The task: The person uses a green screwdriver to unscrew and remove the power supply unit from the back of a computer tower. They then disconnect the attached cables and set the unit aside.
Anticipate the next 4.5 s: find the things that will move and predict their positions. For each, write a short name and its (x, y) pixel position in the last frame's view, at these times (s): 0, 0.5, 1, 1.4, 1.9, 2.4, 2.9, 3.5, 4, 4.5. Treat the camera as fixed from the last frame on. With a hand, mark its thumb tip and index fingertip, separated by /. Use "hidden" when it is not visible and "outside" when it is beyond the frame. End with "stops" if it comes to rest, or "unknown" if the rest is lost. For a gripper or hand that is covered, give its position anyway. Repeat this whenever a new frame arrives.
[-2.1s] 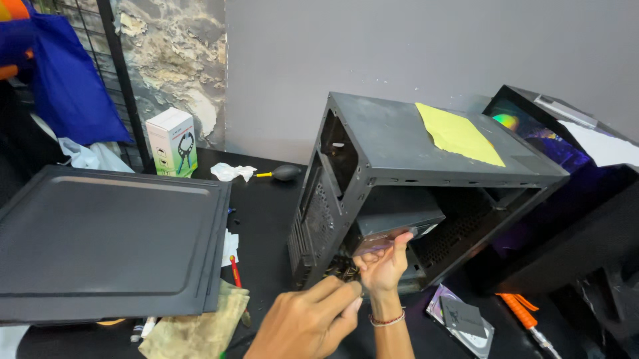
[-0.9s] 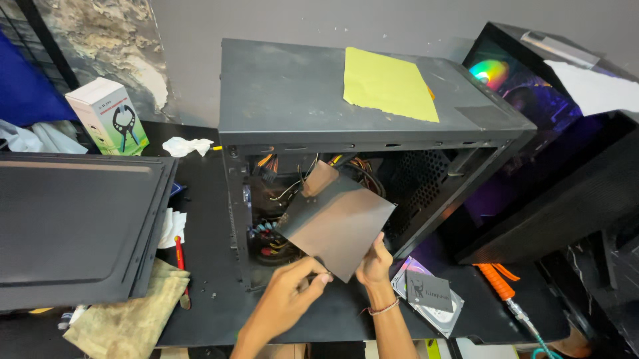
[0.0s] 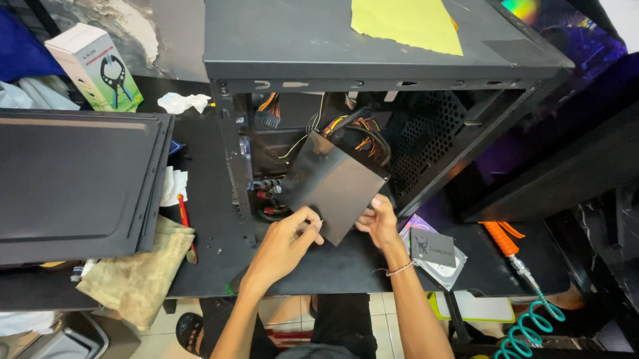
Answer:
green and black screwdriver: (234, 287) (240, 287) (242, 292) (235, 292) (199, 299) (198, 288) (185, 279) (166, 267) (205, 242) (201, 261)
left hand: (317, 234)/(322, 236) (323, 239)/(326, 245) (326, 238)/(327, 250) (333, 262)/(326, 265) (280, 284)/(290, 287) (273, 294)/(289, 279) (167, 276)/(176, 253) (77, 197)/(114, 196) (162, 143)/(177, 153) (183, 278)/(162, 245)
right hand: (371, 204)/(370, 209) (384, 211)/(389, 221) (382, 237)/(386, 256) (345, 250)/(350, 272) (300, 243)/(306, 259) (283, 248)/(274, 249) (224, 275)/(215, 251) (169, 201)/(160, 200) (172, 213)/(175, 226) (168, 243)/(179, 253)

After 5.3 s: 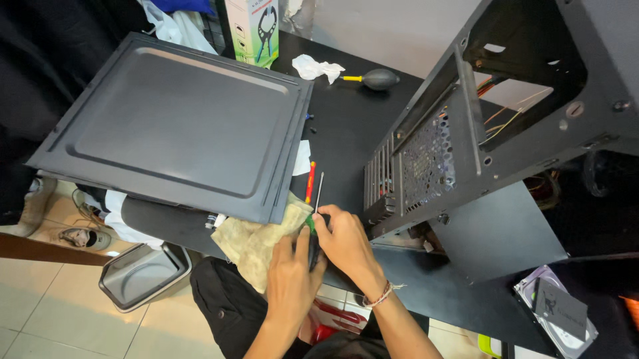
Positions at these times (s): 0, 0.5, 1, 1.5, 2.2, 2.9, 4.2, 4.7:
stacked dark gray side panels: (180, 128) (180, 128) (180, 128) (180, 128) (192, 115) (209, 128) outside outside
left hand: (321, 261)/(308, 233) (330, 270)/(313, 241) (267, 248)/(271, 245) (202, 186)/(206, 185) (40, 83)/(45, 79) (60, 32)/(70, 56) outside outside
right hand: (316, 221)/(318, 220) (318, 230)/(326, 221) (318, 210)/(317, 221) (272, 164)/(283, 167) (241, 96)/(261, 132) (261, 90)/(268, 108) outside outside

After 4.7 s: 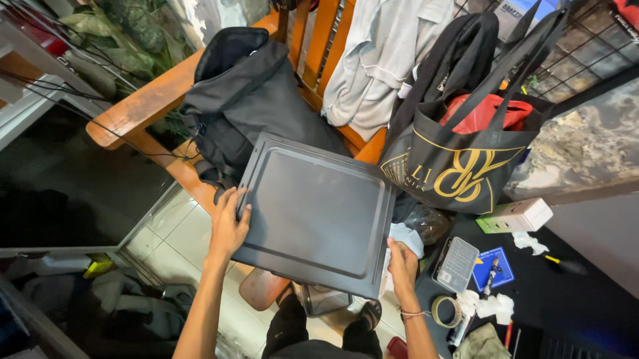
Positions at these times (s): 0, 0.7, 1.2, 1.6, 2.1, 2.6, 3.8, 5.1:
stacked dark gray side panels: (313, 212) (301, 218) (301, 218) (301, 218) (301, 218) (301, 218) (301, 218) hidden
small black screws: hidden hidden hidden (486, 315) (509, 327) hidden hidden (510, 277)
left hand: (248, 211)/(247, 193) (301, 260)/(303, 256) (404, 299)/(407, 292) (426, 311)/(438, 306) (479, 325)/(494, 323) outside outside (518, 287)/(525, 279)
right hand: (392, 244)/(397, 264) (360, 255)/(360, 253) (428, 287)/(426, 281) (499, 317)/(497, 309) (530, 337)/(522, 324) outside/(540, 340) outside/(566, 342) (531, 289)/(524, 278)

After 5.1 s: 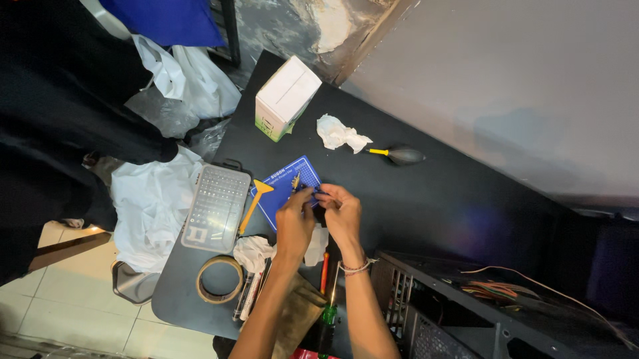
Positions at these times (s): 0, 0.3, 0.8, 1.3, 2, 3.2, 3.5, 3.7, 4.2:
black power supply unit with cables: (480, 358) (480, 358) (480, 358) (480, 358) (480, 358) (480, 358) (480, 358) (480, 358) (472, 346)
left hand: (307, 210)/(314, 195) (310, 222)/(313, 210) (314, 288)/(321, 286) outside/(364, 354) outside outside (421, 358)/(422, 358) outside/(425, 341) (431, 350)/(427, 323)
right hand: (330, 206)/(321, 192) (338, 216)/(328, 201) (328, 278)/(331, 270) outside/(365, 356) outside outside outside outside outside/(503, 340)

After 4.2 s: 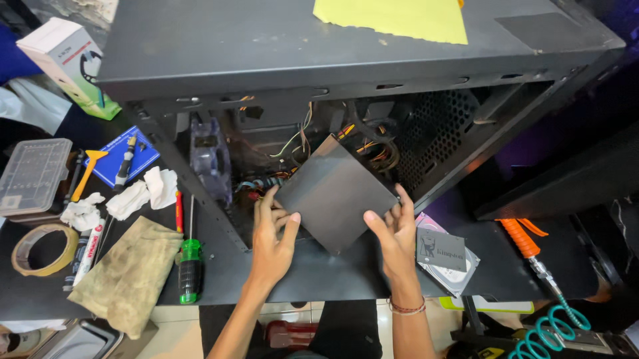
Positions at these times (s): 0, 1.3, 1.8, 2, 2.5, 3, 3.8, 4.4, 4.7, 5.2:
black power supply unit with cables: (335, 194) (329, 210) (359, 234) (361, 242) (361, 245) (368, 245) (370, 238) (367, 237) (366, 236) (370, 251)
left hand: (295, 222)/(276, 194) (291, 224)/(272, 195) (294, 249)/(289, 246) (312, 191)/(298, 207) (365, 112)/(370, 105) (393, 153)/(398, 146) (338, 140)/(346, 182) (333, 153)/(344, 149) (343, 156)/(356, 164) (329, 215)/(305, 192)
right hand: (371, 219)/(399, 193) (351, 258)/(387, 207) (390, 256)/(413, 213) (393, 265)/(412, 217) (393, 262)/(410, 215) (403, 258)/(414, 214) (401, 254)/(414, 213) (400, 253)/(413, 212) (400, 253)/(413, 211) (406, 265)/(410, 218)

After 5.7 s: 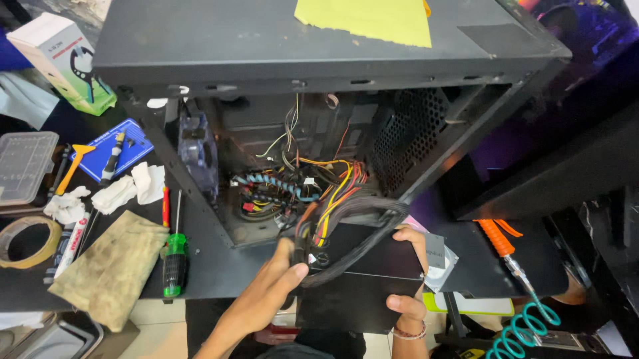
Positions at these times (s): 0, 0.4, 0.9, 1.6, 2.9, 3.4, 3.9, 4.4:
black power supply unit with cables: (359, 279) (353, 336) outside outside (260, 355) (258, 333) (270, 274) (276, 214)
open black computer tower case: (315, 110) (315, 110) (315, 110) (315, 110) (315, 110) (323, 127) (328, 82) (324, 65)
left hand: (304, 268)/(313, 261) (285, 343)/(305, 283) outside/(281, 316) outside/(258, 323) outside/(242, 296) outside/(233, 280) (215, 296)/(221, 284) (232, 244)/(245, 227)
right hand: (393, 304)/(398, 245) outside/(386, 287) outside/(354, 341) (359, 222)/(328, 222) (362, 225)/(353, 226) (308, 235)/(329, 245) (301, 211)/(302, 212) (295, 182)/(303, 182)

